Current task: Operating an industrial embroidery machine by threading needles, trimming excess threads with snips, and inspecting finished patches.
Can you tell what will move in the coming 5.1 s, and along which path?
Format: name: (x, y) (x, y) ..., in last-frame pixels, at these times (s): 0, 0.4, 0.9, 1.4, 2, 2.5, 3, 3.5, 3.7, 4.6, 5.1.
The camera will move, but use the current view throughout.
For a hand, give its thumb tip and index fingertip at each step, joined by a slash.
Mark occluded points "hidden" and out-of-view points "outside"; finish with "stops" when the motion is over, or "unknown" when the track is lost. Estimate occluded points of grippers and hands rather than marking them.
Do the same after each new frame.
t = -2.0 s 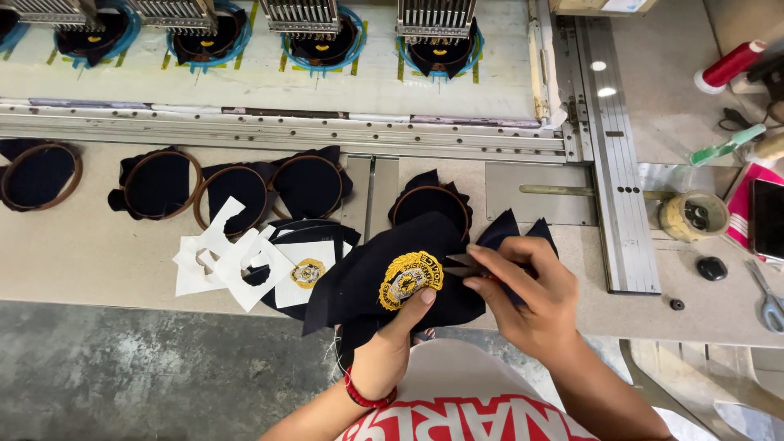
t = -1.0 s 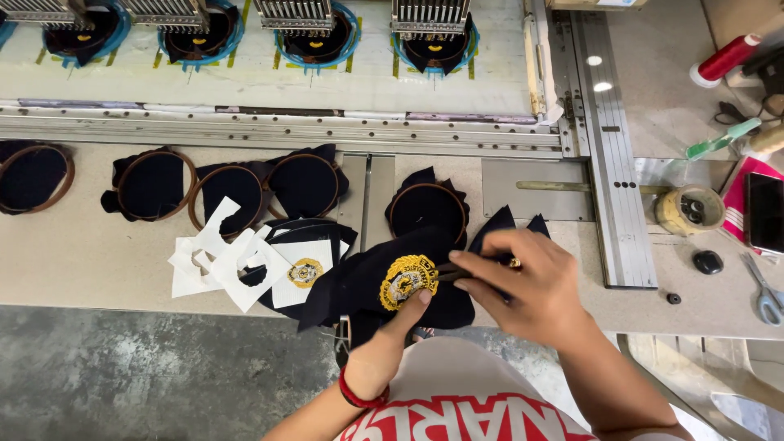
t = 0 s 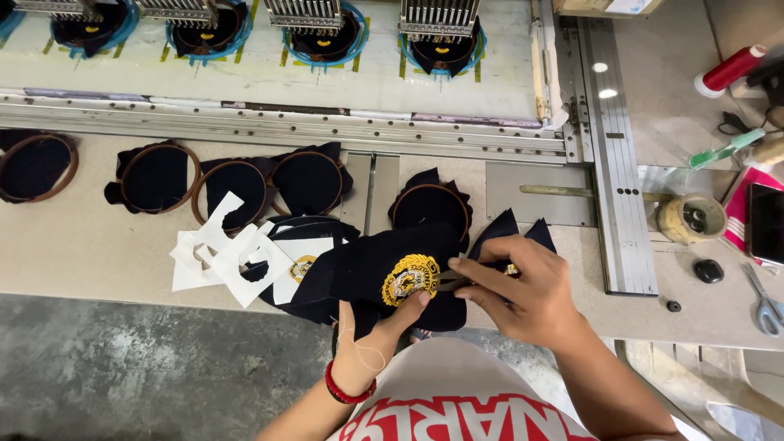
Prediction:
left hand: (397, 309)/(421, 291) (418, 294)/(411, 271) (415, 291)/(419, 274) (423, 282)/(407, 260) (421, 287)/(424, 290) (431, 284)/(428, 298) (430, 286)/(427, 279) (430, 291)/(426, 294) (430, 289)/(425, 300) (430, 293)/(415, 276) (425, 297)/(423, 290)
right hand: (460, 284)/(455, 260) (464, 272)/(463, 253) (462, 266)/(461, 248) (452, 278)/(449, 248) (467, 272)/(442, 262) (465, 275)/(446, 257) (465, 279)/(464, 255) (464, 279)/(461, 263) (470, 279)/(470, 260) (457, 285)/(454, 257) (466, 279)/(451, 274)

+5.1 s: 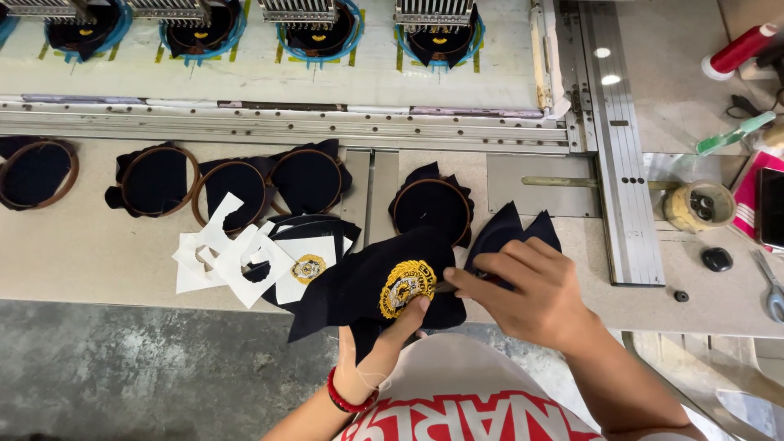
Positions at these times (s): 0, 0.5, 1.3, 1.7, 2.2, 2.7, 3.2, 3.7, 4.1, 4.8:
red and blue thread snips: (466, 282) (454, 285) (457, 288) (463, 285) (455, 291) (453, 292) (454, 292) (466, 288) (463, 289) (455, 289)
left hand: (424, 295)/(422, 288) (422, 294)/(418, 274) (428, 303)/(404, 265) (421, 299)/(401, 269) (425, 302)/(416, 291) (428, 302)/(411, 277) (427, 298)/(410, 272) (425, 299)/(412, 283) (429, 299)/(426, 294) (427, 299)/(401, 276)
right hand: (464, 277)/(450, 273) (458, 287)/(456, 273) (465, 279)/(456, 274) (446, 301)/(444, 270) (453, 295)/(458, 279) (452, 293)/(454, 280) (453, 290)/(457, 279) (446, 297)/(452, 276) (448, 297)/(454, 272) (443, 293)/(456, 281)

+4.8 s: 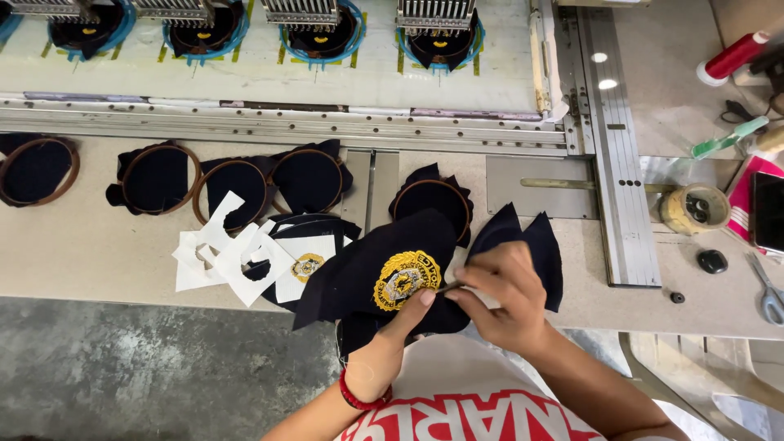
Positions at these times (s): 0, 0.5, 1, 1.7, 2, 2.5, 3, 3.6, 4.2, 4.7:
navy fabric piece with gold embroidered emblem: (391, 279) (392, 277) (394, 278) (390, 282) (391, 282) (396, 281) (401, 276) (396, 275) (401, 271) (406, 273)
red and blue thread snips: (459, 284) (463, 282) (467, 278) (458, 282) (458, 283) (475, 277) (475, 272) (458, 288) (465, 277) (479, 270)
left hand: (431, 294)/(405, 272) (433, 287)/(425, 281) (434, 287)/(410, 272) (435, 295)/(414, 274) (434, 295)/(418, 267) (436, 301)/(418, 279) (431, 283)/(417, 254) (439, 291)/(429, 277) (443, 279)/(434, 264) (440, 278)/(427, 252)
right hand: (447, 288)/(460, 276) (456, 290)/(461, 267) (464, 283)/(472, 266) (461, 283)/(466, 272) (461, 283)/(465, 272) (492, 269)/(444, 285) (478, 293)/(465, 282) (462, 293)/(465, 278) (469, 282)/(478, 271) (479, 277)/(486, 257)

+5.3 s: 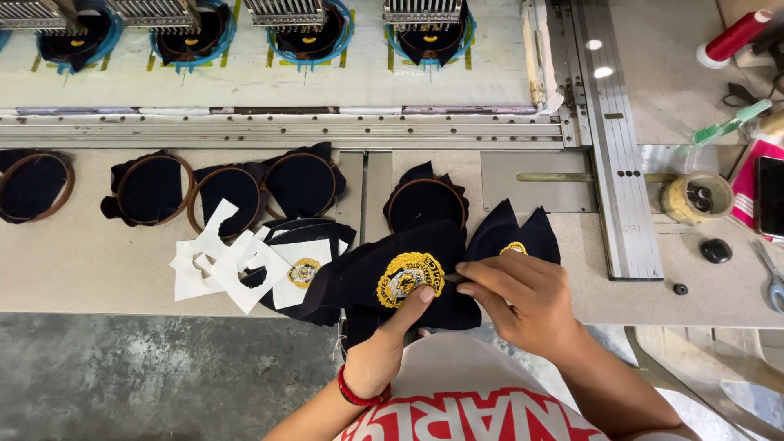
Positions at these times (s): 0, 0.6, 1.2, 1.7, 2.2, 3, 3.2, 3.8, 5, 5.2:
navy fabric piece with gold embroidered emblem: (394, 279) (422, 263) (475, 232) (405, 216) stops
red and blue thread snips: (458, 278) (495, 241) (528, 227) (510, 195) (506, 205) (518, 199) stops
left hand: (427, 287)/(417, 267) (437, 277)/(415, 242) (140, 202)/(116, 170) (324, 181)/(327, 165) (406, 85)/(410, 75) outside outside outside (446, 35)/(453, 39) (447, 29)/(455, 35)
right hand: (462, 284)/(463, 271) (462, 267)/(466, 238) (482, 227)/(506, 237) (493, 193)/(492, 201) (491, 199)/(496, 211) (504, 194)/(507, 209) (503, 194)/(504, 209) (507, 202)/(502, 214) (506, 201)/(501, 212) (502, 197)/(503, 212)

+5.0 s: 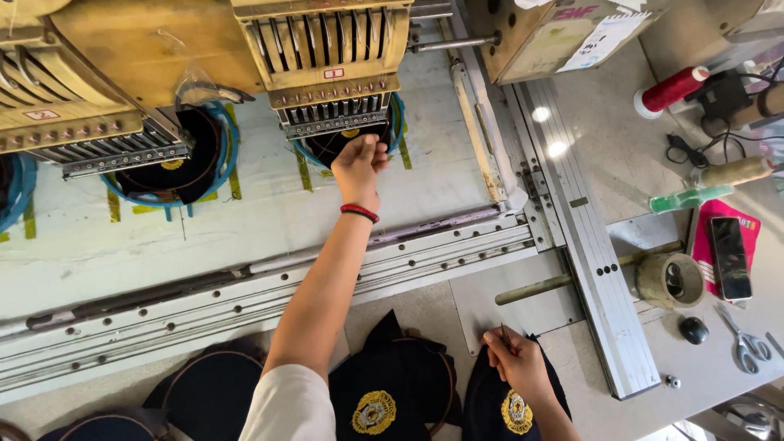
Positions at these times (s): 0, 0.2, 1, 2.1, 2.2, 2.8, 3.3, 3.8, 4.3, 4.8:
red and blue thread snips: (507, 341) (504, 341) (406, 155) (464, 239) (469, 253) (409, 236) (400, 247) (412, 250) stops
left hand: (369, 137)/(379, 138) (368, 126)/(380, 131) (368, 133)/(374, 137) (360, 38)/(355, 35) (360, 54)/(358, 62) (381, 210)/(377, 213) (386, 218)/(386, 214) (349, 108)/(365, 106) (354, 102)/(367, 100) (358, 99)/(358, 104)
right hand: (488, 335)/(486, 351) (484, 337)/(490, 356) (396, 155)/(399, 143) (445, 242)/(449, 238) (452, 256)/(453, 251) (401, 237)/(399, 226) (398, 228)/(365, 205) (373, 86)/(375, 87) (367, 84)/(367, 87) (360, 88)/(361, 86)

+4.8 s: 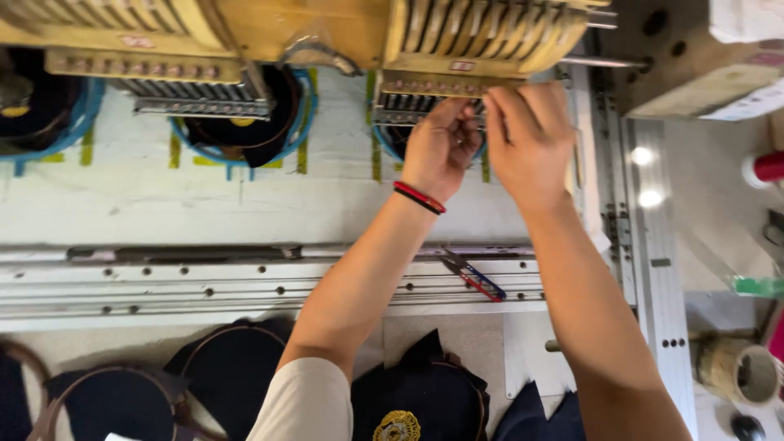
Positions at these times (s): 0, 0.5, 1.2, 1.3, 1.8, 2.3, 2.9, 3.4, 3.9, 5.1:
left hand: (463, 100)/(461, 106) (441, 160)/(447, 164) (446, 129)/(445, 136) (446, 129)/(447, 135) (447, 129)/(446, 136) (446, 129)/(446, 136) (450, 128)/(446, 137) (451, 142)/(450, 153) (429, 147)/(438, 133) (435, 140)/(439, 130)
right hand: (493, 96)/(492, 93) (453, 174)/(451, 163) (471, 125)/(469, 126) (471, 124)/(468, 126) (471, 125)/(469, 127) (472, 126)/(471, 127) (464, 123)/(463, 127) (457, 155)/(455, 150) (451, 138)/(448, 136) (449, 137)/(448, 139)

